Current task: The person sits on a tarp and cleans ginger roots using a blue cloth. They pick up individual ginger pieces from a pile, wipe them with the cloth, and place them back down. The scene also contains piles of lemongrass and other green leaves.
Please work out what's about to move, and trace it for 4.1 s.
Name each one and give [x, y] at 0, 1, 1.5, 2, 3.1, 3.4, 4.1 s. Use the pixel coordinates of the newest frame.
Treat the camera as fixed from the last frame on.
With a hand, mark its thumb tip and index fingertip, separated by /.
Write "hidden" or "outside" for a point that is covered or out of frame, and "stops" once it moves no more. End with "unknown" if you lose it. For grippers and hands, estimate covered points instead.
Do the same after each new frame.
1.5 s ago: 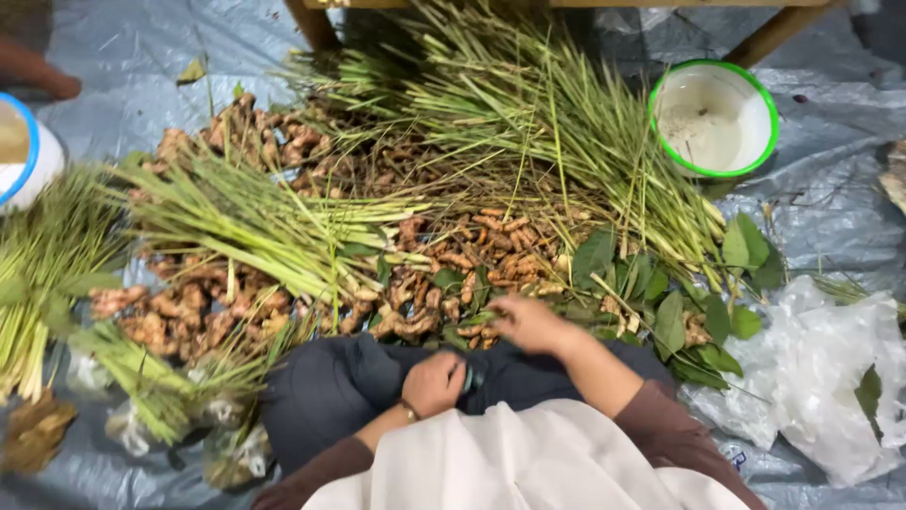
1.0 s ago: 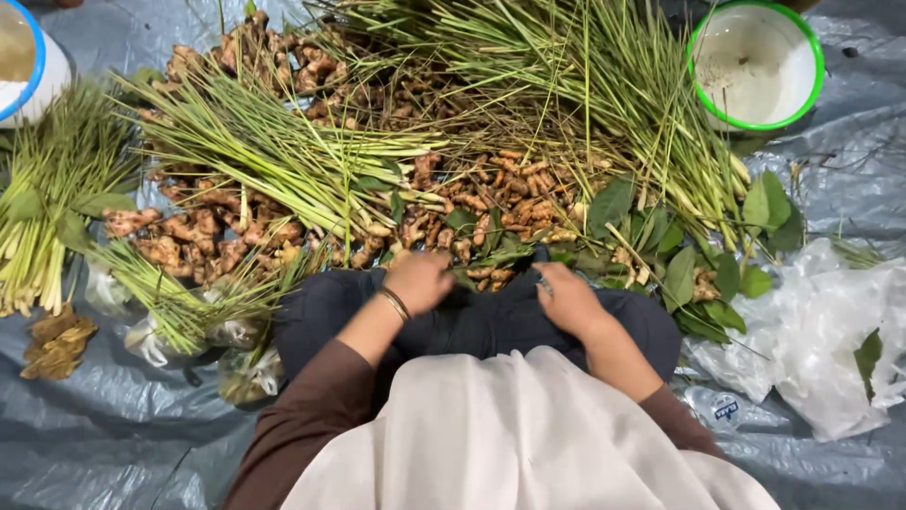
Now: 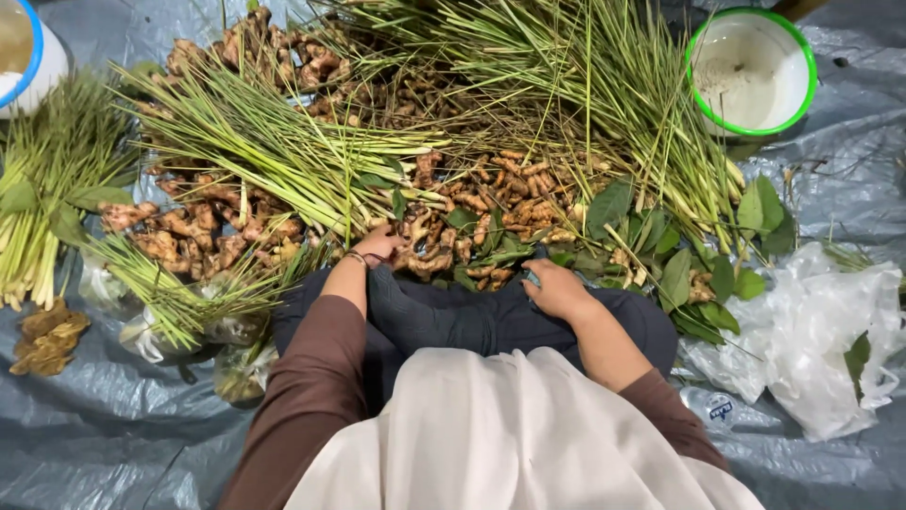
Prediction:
knobby reddish-brown ginger root: [428, 169] [428, 169] [428, 169] [425, 164] [421, 198] [437, 183] [453, 183]
ginger root with pale broken face: [419, 259] [438, 237] stops
left hand: [411, 242]/[400, 230] [408, 207]/[411, 197] [420, 214]/[409, 211] [435, 198]/[431, 183] [405, 200]/[398, 188] [427, 196]/[428, 187] [431, 189]/[420, 168]

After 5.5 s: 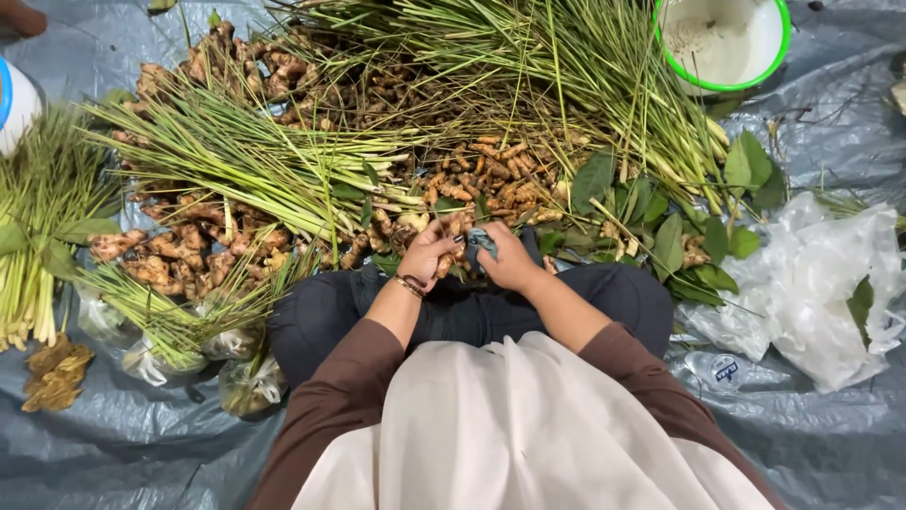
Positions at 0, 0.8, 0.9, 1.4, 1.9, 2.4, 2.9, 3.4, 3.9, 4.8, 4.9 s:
blue cloth: [480, 244] [518, 216] [506, 225] [483, 242] [501, 209] [471, 228] [466, 228] [499, 220] [471, 219] [459, 238] [460, 245]
knobby reddish-brown ginger root: [452, 244] [487, 218] [483, 229] [471, 266] [474, 244] [451, 218] [452, 227] [475, 236] [458, 246] [471, 254] [473, 255]
left hand: [459, 242]/[454, 219] [426, 199]/[406, 196] [443, 208]/[423, 204] [463, 237]/[465, 254] [452, 229]/[461, 227] [430, 215]/[445, 206] [440, 212]/[454, 204] [470, 251]/[464, 232] [480, 259]/[476, 234] [458, 250]/[468, 240] [459, 244]/[464, 233]
right hand: [476, 249]/[472, 228] [517, 222]/[520, 202] [507, 231]/[510, 209] [490, 252]/[483, 231] [507, 217]/[505, 192] [478, 253]/[461, 245] [480, 244]/[476, 212] [508, 222]/[505, 210] [476, 239]/[484, 197] [477, 250]/[473, 242] [485, 250]/[467, 227]

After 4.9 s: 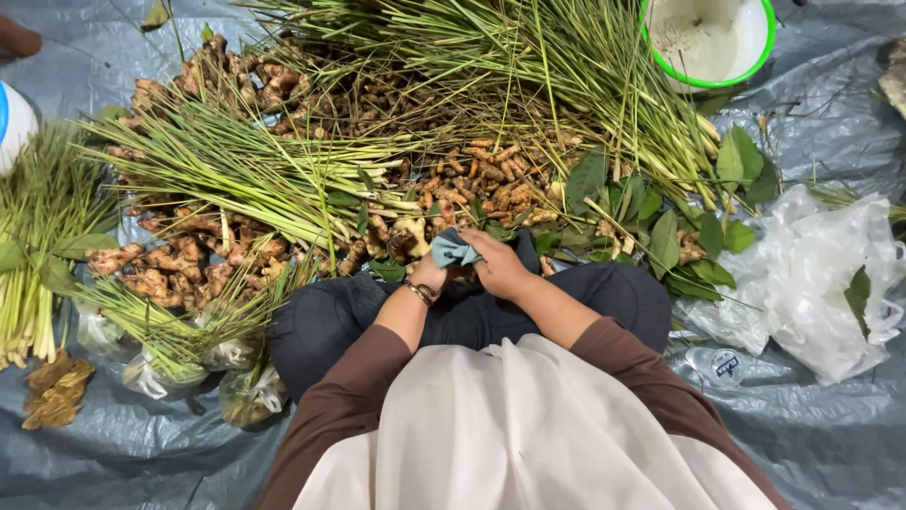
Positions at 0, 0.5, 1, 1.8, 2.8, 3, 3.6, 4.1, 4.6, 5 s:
blue cloth: [453, 251] [487, 235] [485, 245] [472, 243] [481, 230] [522, 191] [447, 251] [463, 232] [474, 245] [491, 226]
knobby reddish-brown ginger root: [466, 259] [474, 264] [472, 255] [452, 253] [475, 265] [465, 251] [454, 228] [440, 218] [462, 232] [463, 233]
left hand: [454, 249]/[459, 238] [470, 260]/[473, 277] [489, 265]/[483, 272] [453, 248]/[458, 244] [488, 279]/[474, 285] [451, 244]/[457, 254] [431, 227]/[441, 236] [418, 215]/[439, 213] [442, 226]/[448, 216] [446, 232]/[446, 226]
right hand: [478, 254]/[460, 233] [488, 229]/[486, 238] [483, 242]/[492, 243] [478, 241]/[483, 232] [484, 235]/[482, 228] [506, 203]/[507, 193] [447, 279]/[438, 271] [474, 244]/[471, 228] [468, 256]/[467, 257] [483, 234]/[482, 232]

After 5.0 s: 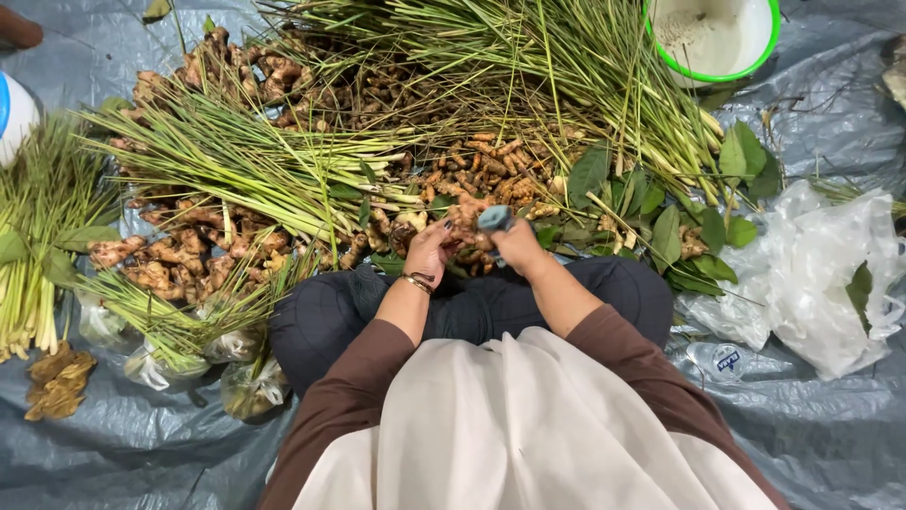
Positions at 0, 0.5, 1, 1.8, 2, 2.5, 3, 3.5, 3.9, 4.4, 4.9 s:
blue cloth: [494, 220] [473, 230] [505, 201] [469, 236] [490, 224] [473, 230] [495, 213] [492, 237] [446, 233] [462, 235] [474, 208]
knobby reddish-brown ginger root: [466, 227] [459, 246] [466, 234] [460, 261] [459, 238] [470, 265] [475, 241] [459, 229] [449, 258] [456, 256] [464, 249]
left hand: [449, 226]/[449, 219] [454, 234]/[449, 230] [454, 230]/[448, 226] [457, 243]/[456, 229] [455, 233]/[450, 227] [478, 256]/[476, 246] [470, 236]/[486, 230] [450, 230]/[454, 225] [451, 241]/[452, 228] [438, 224]/[445, 234] [440, 228]/[448, 231]
right hand: [486, 227]/[485, 226] [472, 228]/[470, 209] [516, 199]/[510, 194] [481, 240]/[464, 209] [505, 226]/[489, 196] [475, 227]/[478, 223] [496, 211]/[499, 202] [494, 228]/[497, 211] [463, 251]/[451, 228] [470, 249]/[470, 234] [484, 227]/[482, 213]

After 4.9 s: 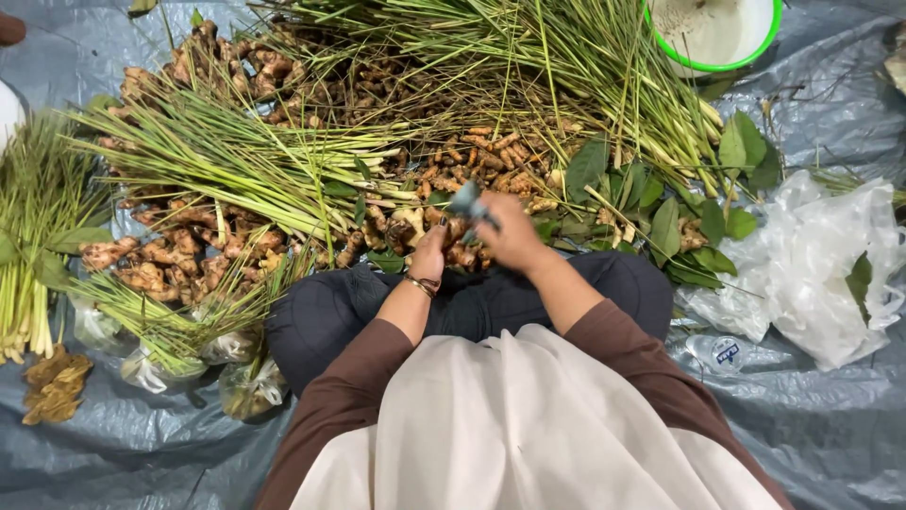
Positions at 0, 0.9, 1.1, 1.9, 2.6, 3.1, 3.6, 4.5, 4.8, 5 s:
blue cloth: [470, 204] [485, 233] [482, 239] [482, 213] [513, 201] [463, 226] [520, 194] [517, 187] [465, 217] [469, 227]
knobby reddish-brown ginger root: [462, 245] [461, 230] [461, 225] [465, 236] [465, 229] [456, 242] [478, 236] [457, 220] [441, 218] [445, 223]
left hand: [437, 225]/[445, 228] [432, 220]/[444, 218] [457, 229]/[464, 228] [470, 242]/[468, 225] [472, 246]/[457, 211] [475, 257]/[479, 246] [478, 261]/[482, 236] [460, 234]/[459, 232] [452, 227]/[453, 224] [449, 228]/[452, 223]
right hand: [480, 224]/[479, 209] [481, 214]/[477, 228] [480, 224]/[476, 231] [481, 208]/[488, 209] [529, 183]/[513, 192] [459, 228]/[467, 215] [531, 182]/[515, 186] [520, 177]/[512, 182] [461, 228]/[467, 206] [463, 241]/[473, 223]

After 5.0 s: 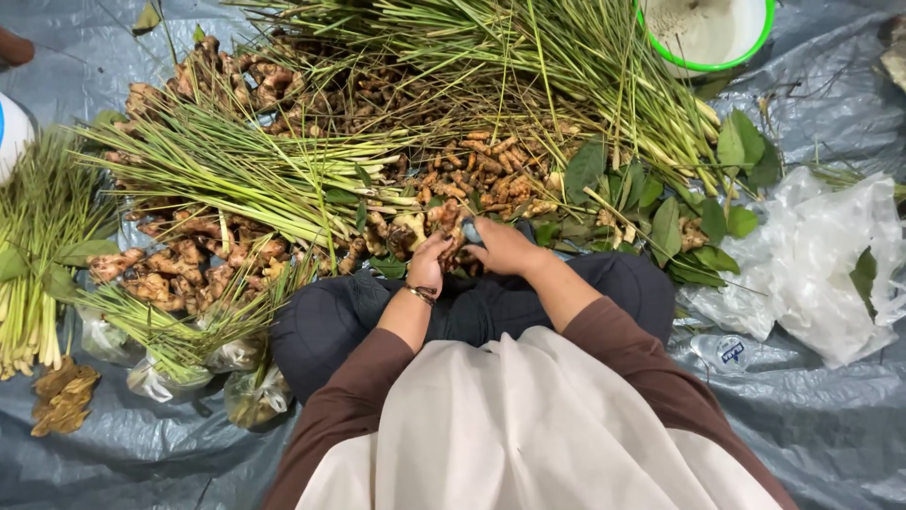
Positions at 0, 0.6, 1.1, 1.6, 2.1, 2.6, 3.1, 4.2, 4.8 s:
blue cloth: [471, 232] [494, 212] [480, 230] [442, 239] [482, 217] [482, 244] [467, 256] [491, 220] [456, 256]
knobby reddish-brown ginger root: [447, 229] [459, 224] [448, 238] [436, 253] [448, 238] [460, 241] [460, 234] [466, 249] [472, 255]
left hand: [452, 234]/[455, 229] [460, 239]/[449, 211] [434, 226]/[456, 217] [428, 220]/[463, 222] [436, 220]/[452, 203] [454, 231]/[455, 226] [454, 231]/[453, 245] [470, 242]/[482, 253] [476, 262]/[476, 268]
right hand: [466, 247]/[475, 229] [485, 217]/[491, 214] [474, 227]/[473, 213] [450, 256]/[443, 242] [482, 228]/[480, 209] [474, 262]/[483, 241] [462, 274]/[476, 254] [479, 218]/[490, 222] [455, 258]/[454, 246]

